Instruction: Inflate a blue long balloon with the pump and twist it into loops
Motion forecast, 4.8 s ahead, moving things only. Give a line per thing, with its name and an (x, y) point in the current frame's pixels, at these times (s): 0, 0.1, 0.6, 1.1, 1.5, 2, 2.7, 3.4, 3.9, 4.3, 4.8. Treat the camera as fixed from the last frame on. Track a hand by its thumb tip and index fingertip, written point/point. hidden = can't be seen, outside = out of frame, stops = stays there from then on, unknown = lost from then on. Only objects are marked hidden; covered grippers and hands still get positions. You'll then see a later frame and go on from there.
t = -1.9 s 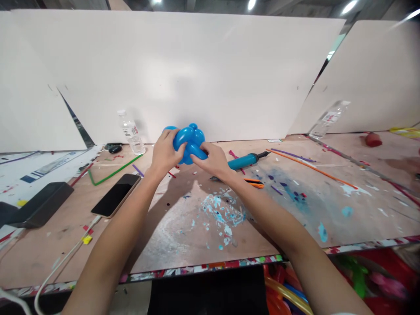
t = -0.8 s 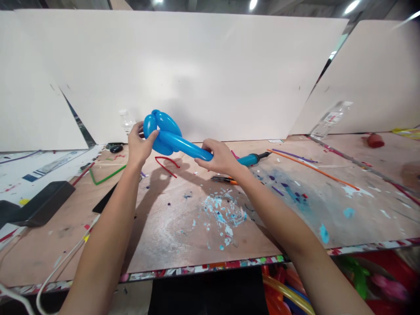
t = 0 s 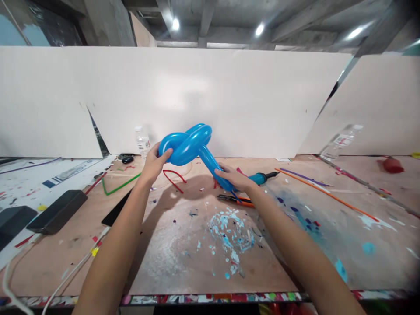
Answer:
blue long balloon: (194, 147) (190, 146) (187, 177) (192, 181) (193, 172) (192, 183) (191, 190) (204, 199) (218, 189) (218, 189) (228, 163)
left hand: (172, 148)/(170, 142) (168, 148)/(166, 141) (157, 173)/(167, 166) (176, 191)/(173, 176) (165, 185)/(163, 172) (173, 200)/(174, 181) unknown
right hand: (214, 172)/(212, 169) (215, 174)/(217, 171) (225, 196)/(223, 181) (230, 189)/(233, 176) (236, 187)/(238, 175) (235, 189)/(231, 181) (228, 197)/(223, 188) (219, 202)/(217, 189) (221, 193)/(225, 184) (251, 174)/(251, 172) (268, 173)/(271, 166)

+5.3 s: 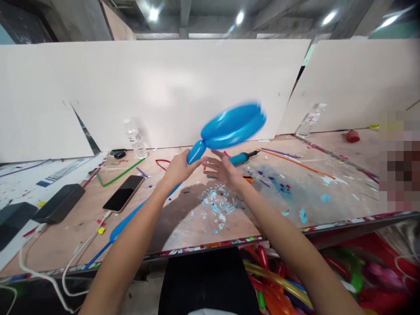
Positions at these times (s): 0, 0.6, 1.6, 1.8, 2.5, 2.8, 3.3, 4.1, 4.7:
blue long balloon: (205, 143) (182, 152) (195, 183) (196, 182) (204, 188) (202, 182) (215, 168) (190, 146) (191, 146)
left hand: (204, 158)/(195, 158) (190, 142)/(191, 147) (203, 171)/(198, 163) (200, 168)/(197, 162) (197, 169)/(195, 164) (189, 165)/(185, 160) (208, 187)/(211, 187) (198, 172)/(198, 168) (199, 172)/(198, 168)
right hand: (221, 157)/(211, 151) (214, 222)/(205, 226) (196, 177)/(193, 179) (199, 173)/(196, 173) (206, 169)/(200, 170) (202, 176)/(196, 186) (209, 165)/(210, 165) (197, 181)/(195, 176) (196, 181)/(196, 176)

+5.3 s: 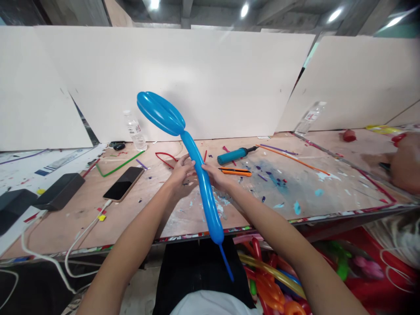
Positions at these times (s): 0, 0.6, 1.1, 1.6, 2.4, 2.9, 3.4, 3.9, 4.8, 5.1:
blue long balloon: (186, 137) (186, 141) (187, 142) (191, 137) (196, 141) (185, 154) (179, 142) (152, 138) (179, 128) (188, 137)
left hand: (197, 161)/(194, 155) (198, 162)/(198, 158) (199, 161)/(199, 159) (198, 161)/(198, 156) (200, 162)/(198, 163) (202, 173)/(203, 167) (201, 170)/(201, 169) (199, 157)/(196, 153) (199, 97)/(196, 103) (185, 102)/(194, 99)

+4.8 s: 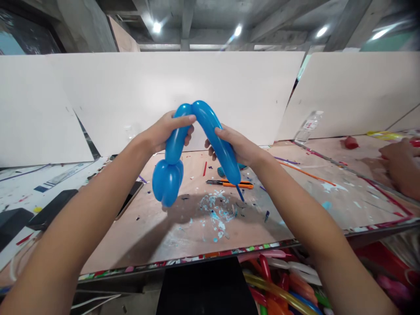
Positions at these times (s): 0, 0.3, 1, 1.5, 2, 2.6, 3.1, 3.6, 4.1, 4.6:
blue long balloon: (176, 147) (185, 154) (182, 168) (175, 176) (180, 164) (167, 146) (146, 150) (152, 156) (197, 164) (163, 160)
left hand: (194, 117)/(192, 122) (181, 122)/(190, 117) (175, 139)/(186, 127) (172, 144)/(181, 128) (179, 145)/(181, 129) (173, 155)/(173, 145) (176, 163)/(180, 158) (193, 168)/(194, 166) (196, 171)/(191, 174) (198, 144)/(196, 152)
right hand: (214, 130)/(210, 132) (208, 129)/(201, 138) (192, 153)/(187, 160) (193, 169)/(189, 175) (196, 158)/(197, 162) (229, 139)/(228, 130) (212, 172)/(209, 161) (209, 180)/(214, 176) (208, 167)/(209, 162) (208, 154)/(210, 146)

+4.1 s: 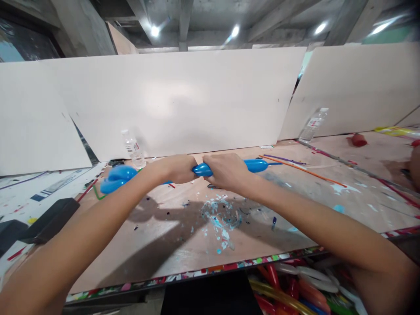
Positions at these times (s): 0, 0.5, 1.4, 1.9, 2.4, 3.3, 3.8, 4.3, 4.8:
blue long balloon: (197, 170) (159, 167) (189, 163) (198, 173) (188, 173) (161, 154) (144, 136) (118, 139) (197, 132)
left hand: (195, 177)/(190, 180) (197, 149)/(195, 157) (192, 152)/(203, 142) (201, 157)/(207, 145) (199, 159)/(202, 143) (166, 145)/(169, 134) (168, 141)/(161, 127) (162, 139)/(148, 123) (171, 136)/(176, 139)
right hand: (209, 172)/(209, 167) (208, 160)/(210, 151) (206, 133)/(206, 128) (201, 124)/(203, 124) (201, 136)/(200, 131) (183, 161)/(190, 169) (180, 154)/(184, 150) (166, 157)/(166, 168) (187, 146)/(185, 154)

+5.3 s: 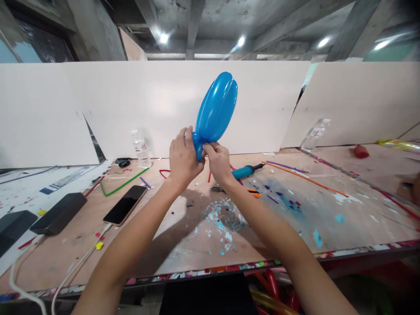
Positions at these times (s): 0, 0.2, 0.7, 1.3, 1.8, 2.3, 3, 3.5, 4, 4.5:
blue long balloon: (209, 127) (209, 122) (198, 142) (198, 153) (186, 145) (183, 161) (196, 177) (194, 187) (203, 193) (201, 191)
left hand: (203, 157)/(195, 130) (202, 152)/(195, 133) (204, 162)/(207, 152) (202, 159)/(204, 154) (205, 170)/(200, 161) (189, 169)/(187, 169) (198, 176)/(196, 181) (199, 184)/(199, 187) (195, 186)/(197, 188) (194, 181)/(196, 185)
right hand: (207, 143)/(206, 155) (201, 148)/(206, 162) (209, 150)/(212, 160) (207, 152)/(211, 161) (204, 169)/(204, 175) (200, 178)/(199, 185) (206, 178)/(204, 178) (208, 177)/(204, 177) (206, 179)/(205, 181) (206, 176)/(202, 168)

